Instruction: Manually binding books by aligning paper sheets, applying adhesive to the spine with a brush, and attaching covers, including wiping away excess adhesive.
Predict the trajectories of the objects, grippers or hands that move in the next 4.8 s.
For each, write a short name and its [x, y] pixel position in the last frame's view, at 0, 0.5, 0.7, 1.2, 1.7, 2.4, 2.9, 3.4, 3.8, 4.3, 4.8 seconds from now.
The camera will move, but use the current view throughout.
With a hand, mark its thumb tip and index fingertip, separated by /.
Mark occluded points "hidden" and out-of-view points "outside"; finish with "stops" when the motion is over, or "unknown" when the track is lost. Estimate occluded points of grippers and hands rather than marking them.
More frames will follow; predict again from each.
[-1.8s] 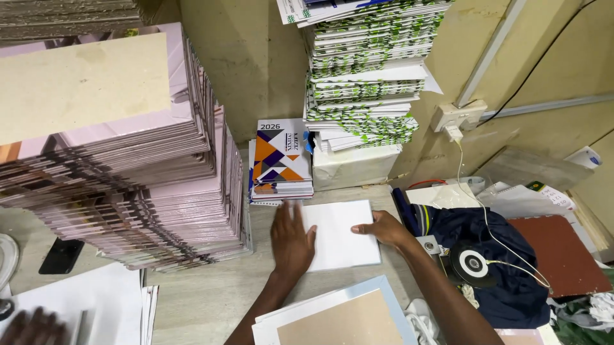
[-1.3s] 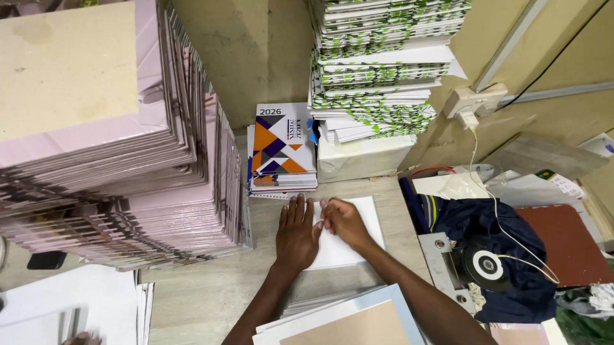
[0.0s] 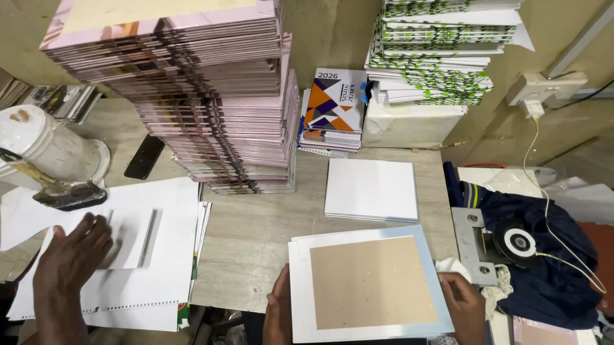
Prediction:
white paper lining sheet: hidden hidden hidden [255, 259] [260, 243] [389, 321] [408, 325] [384, 336] [360, 313] [366, 281] [368, 276]
left hand: [268, 295]/[288, 266] [320, 313]/[289, 265] [322, 321]/[289, 271] [281, 276]/[250, 250] [258, 259]/[255, 243] outside/[367, 329] [288, 302]/[296, 291] [56, 221]/[60, 215] [63, 205]/[62, 209] [299, 250]/[295, 240] [303, 249]/[304, 233]
right hand: [441, 280]/[436, 279] [423, 310]/[439, 261] [414, 313]/[436, 265] [442, 319]/[444, 278] [486, 325]/[479, 293] [434, 332]/[435, 306] [443, 343]/[442, 327] outside [426, 312]/[433, 315] [408, 233]/[412, 224] [408, 228]/[403, 224]

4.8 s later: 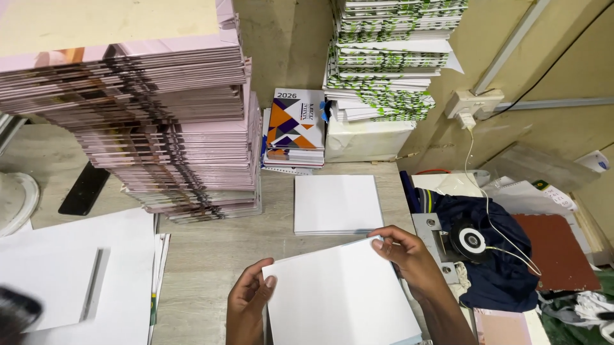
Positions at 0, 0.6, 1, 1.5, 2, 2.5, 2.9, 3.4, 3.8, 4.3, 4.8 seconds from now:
white wiping cloth: [423, 277] [423, 277] [423, 277] [423, 277] [423, 277] [423, 277] [439, 276] outside [407, 272] outside [250, 312]
left hand: [273, 277]/[272, 259] [270, 273]/[273, 264] [269, 274]/[273, 263] [268, 273]/[265, 257] [373, 321]/[348, 270] outside/[318, 325] outside/[296, 319] outside/[271, 317] outside outside outside/[362, 337]
right hand: [374, 243]/[369, 240] [375, 245]/[370, 241] [371, 244]/[370, 242] [370, 244]/[368, 240] [392, 317]/[394, 268] [410, 301]/[404, 275] [442, 286]/[445, 272] outside [427, 301]/[417, 271] outside [257, 320]/[266, 311]

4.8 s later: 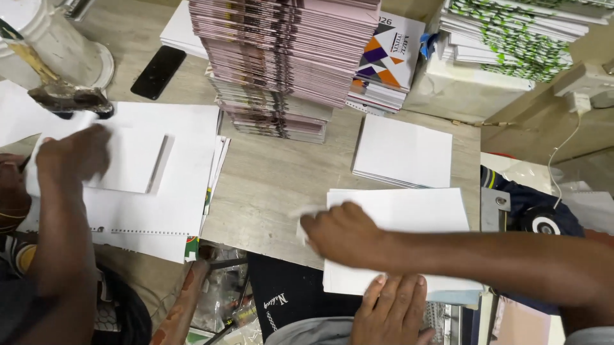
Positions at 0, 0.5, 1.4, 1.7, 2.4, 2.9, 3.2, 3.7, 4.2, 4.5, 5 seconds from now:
cover board with doctor picture: [400, 242] [400, 242] [400, 242] [400, 242] [400, 242] [400, 242] [407, 249] [473, 222] [493, 95] [430, 125] [418, 153]
white paper lining sheet: [400, 242] [400, 242] [400, 242] [400, 242] [400, 242] [400, 242] [409, 249] [474, 223] [496, 94] [431, 124] hidden
white wiping cloth: [307, 228] [432, 179] [440, 256] [448, 170] [367, 268] [508, 272] [478, 276] [527, 266] [527, 177] [469, 178] [491, 207]
left hand: [437, 325]/[421, 282] [445, 323]/[424, 279] [449, 337]/[419, 276] [440, 332]/[421, 276] [333, 252]/[352, 234] [317, 203]/[317, 178] [351, 195]/[354, 180] [405, 214]/[416, 188] [424, 114]/[419, 91] [384, 126]/[384, 119] [358, 139]/[362, 125]
right hand: [313, 237]/[323, 232] [427, 179]/[444, 180] [425, 271]/[437, 266] [450, 169]/[463, 179] [374, 283]/[375, 301] [507, 263]/[514, 282] [472, 262]/[480, 243] [539, 256]/[537, 237] [542, 163]/[552, 133] [476, 161]/[476, 143] [494, 191]/[484, 182]

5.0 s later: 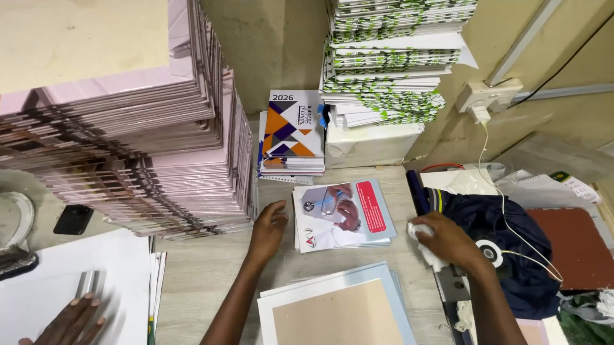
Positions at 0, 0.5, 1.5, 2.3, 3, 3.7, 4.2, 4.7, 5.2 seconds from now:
stack of finished lined covers: [343, 220] [342, 228] [341, 203] [336, 206] stops
cover board with doctor picture: [343, 215] [341, 222] [342, 204] [335, 203] stops
white paper lining sheet: hidden hidden hidden [202, 280] [204, 291] [174, 311] outside outside [337, 340]
white wiping cloth: [427, 245] [414, 249] stops
left hand: [282, 220]/[285, 204] [310, 202]/[307, 204] [306, 204]/[298, 192] [330, 201]/[312, 179] [205, 271]/[201, 261] [163, 314]/[171, 307] outside outside [267, 308]/[264, 285]
right hand: [421, 232]/[412, 223] [372, 224]/[375, 213] [366, 212]/[377, 203] [375, 142]/[377, 170] [408, 235]/[415, 257] [454, 308]/[457, 300] unknown

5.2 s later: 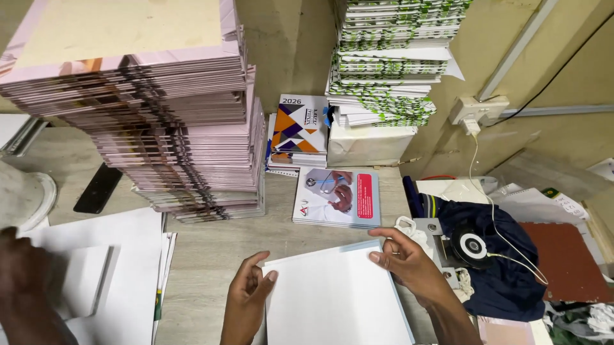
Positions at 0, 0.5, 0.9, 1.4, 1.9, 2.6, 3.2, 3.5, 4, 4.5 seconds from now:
white paper lining sheet: [335, 300] [336, 290] [332, 285] [332, 286] [334, 295] [332, 301] [339, 300] stops
white wiping cloth: [413, 236] [413, 236] [413, 236] [413, 236] [413, 236] [413, 236] [401, 233] [385, 235] [337, 260] [289, 285]
left hand: [273, 273]/[270, 254] [275, 277]/[273, 264] [271, 271]/[272, 263] [269, 268]/[267, 267] [259, 265]/[264, 261] outside/[332, 290] outside/[319, 307] [366, 339]/[363, 324] outside/[358, 325] outside/[350, 315]
right hand: [371, 253]/[368, 236] [374, 246]/[367, 241] [374, 243]/[369, 241] [370, 246]/[366, 241] [369, 245]/[365, 242] [395, 320]/[393, 289] [402, 238]/[411, 240] [383, 236]/[394, 248] [258, 267]/[279, 267] [248, 315]/[267, 307]

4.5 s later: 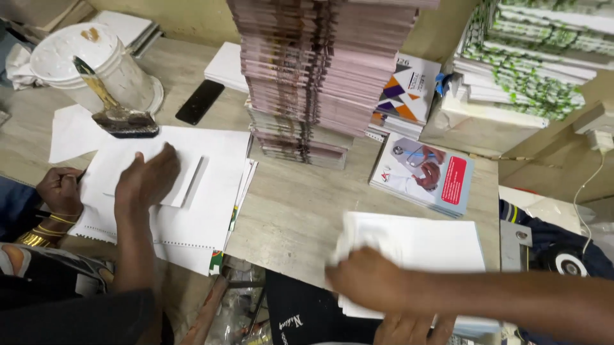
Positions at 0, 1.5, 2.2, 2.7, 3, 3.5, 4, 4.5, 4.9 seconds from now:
white wiping cloth: [360, 241] [452, 220] [449, 216] [386, 210] [411, 212] [377, 289] [430, 224] [367, 284] [444, 235]
left hand: [442, 337]/[443, 286] [426, 234]/[423, 207] [436, 299]/[440, 291] outside/[432, 284] [410, 305]/[404, 256] [404, 222]/[397, 207] [384, 212]/[388, 214] [382, 212]/[377, 226] [381, 210]/[373, 229]
right hand: [326, 253]/[345, 253] [472, 220]/[484, 238] [456, 219]/[465, 235] [336, 215]/[343, 225] [434, 209]/[446, 221] [341, 306]/[358, 326] [457, 224]/[462, 241] [375, 313]/[382, 312] [461, 239]/[469, 252]

